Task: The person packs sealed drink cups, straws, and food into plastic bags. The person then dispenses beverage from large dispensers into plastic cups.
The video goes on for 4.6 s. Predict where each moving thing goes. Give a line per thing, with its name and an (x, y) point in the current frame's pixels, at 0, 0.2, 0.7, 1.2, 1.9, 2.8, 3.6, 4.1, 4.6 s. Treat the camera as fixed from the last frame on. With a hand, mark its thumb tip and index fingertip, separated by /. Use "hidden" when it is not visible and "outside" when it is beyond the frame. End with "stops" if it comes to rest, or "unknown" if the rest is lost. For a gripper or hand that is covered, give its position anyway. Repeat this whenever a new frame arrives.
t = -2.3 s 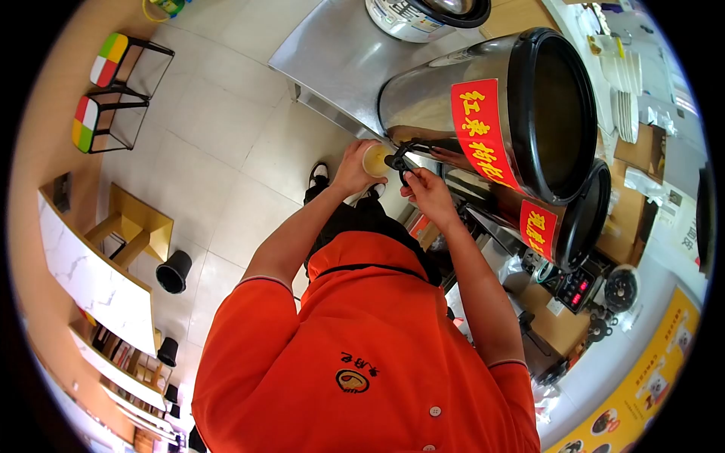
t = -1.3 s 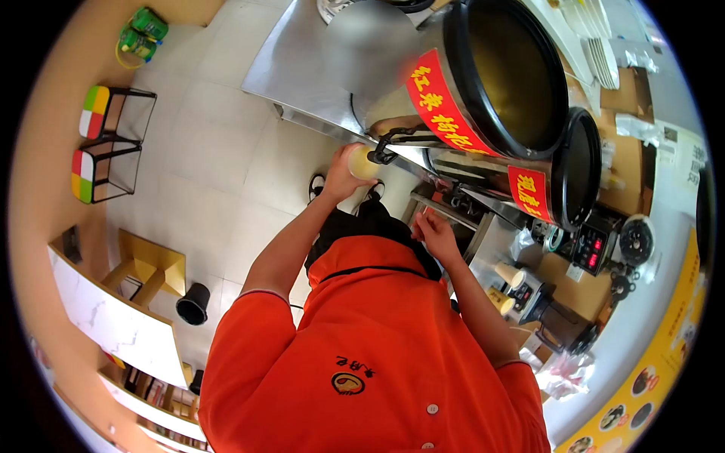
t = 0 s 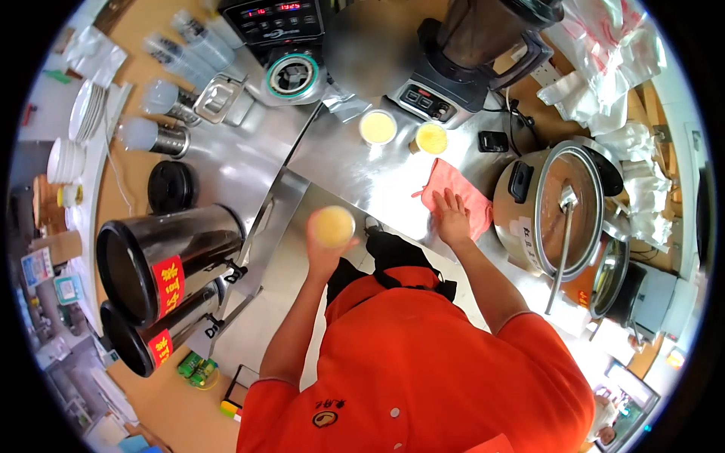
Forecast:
clear plastic drink cup: (332, 228) (373, 191) (401, 177) (388, 187) stops
clear plastic drink cup: hidden hidden hidden hidden (138, 56) (74, 62) (235, 328) (225, 324) (221, 325)
left hand: (359, 241)/(326, 211) (392, 207)/(371, 175) (411, 197)/(393, 158) (310, 285)/(301, 294) (269, 346)/(274, 361) (228, 349)/(234, 363) (243, 328)/(231, 329) (233, 321)/(216, 323) (229, 320)/(212, 323)
right hand: (438, 216)/(438, 193) (450, 220)/(454, 198) (450, 260)/(456, 249) (347, 277)/(352, 278) (141, 80)/(149, 59) (77, 58)/(88, 24) (207, 343)/(215, 331) (239, 326)/(247, 318) (288, 277)/(300, 270)

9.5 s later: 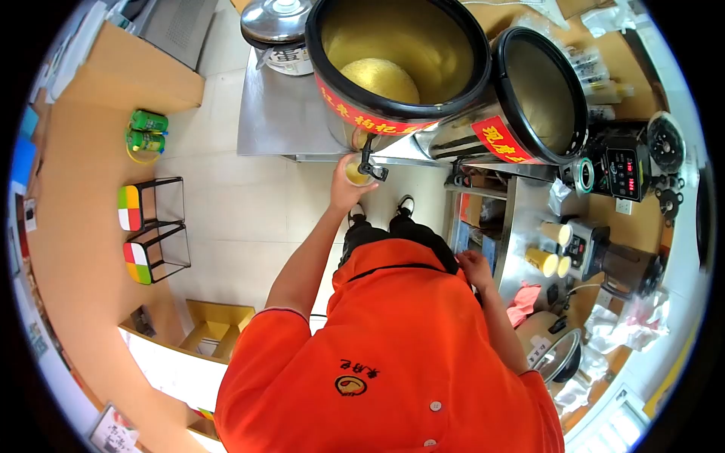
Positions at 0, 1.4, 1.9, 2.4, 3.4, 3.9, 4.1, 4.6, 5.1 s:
left hand: (378, 185)/(357, 155) (369, 192)/(339, 168) (370, 186)/(344, 162) (372, 184)/(348, 160) stops
right hand: (460, 255)/(459, 258) (375, 171)/(376, 175) stops

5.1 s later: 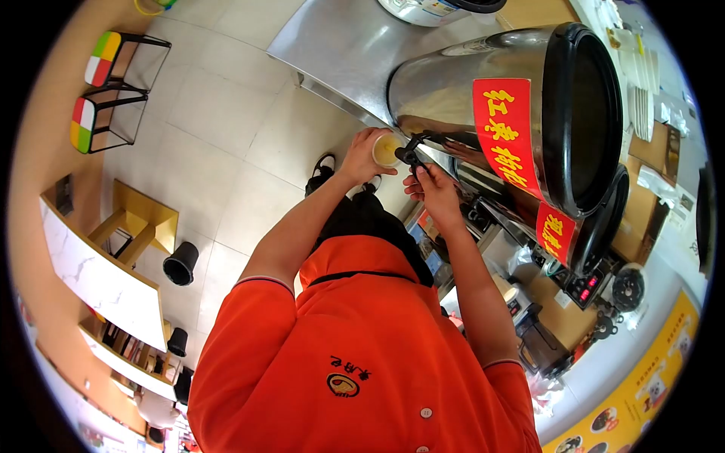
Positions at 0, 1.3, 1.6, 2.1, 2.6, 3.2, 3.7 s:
clear plastic drink cup: (387, 151) (387, 154) (387, 154) (383, 160) (395, 222) (497, 297) (502, 291)
left hand: (393, 171)/(390, 133) (393, 173)/(390, 136) (391, 176)/(391, 138) (391, 184)/(388, 143) (395, 244)/(405, 205) (485, 309)/(506, 288) (492, 302)/(509, 284)
right hand: (420, 169)/(412, 172) (422, 169)/(414, 177) (428, 163)/(416, 176) (427, 250)/(420, 253) (437, 287)/(431, 287) (426, 322)/(421, 321) (419, 333)/(414, 331)

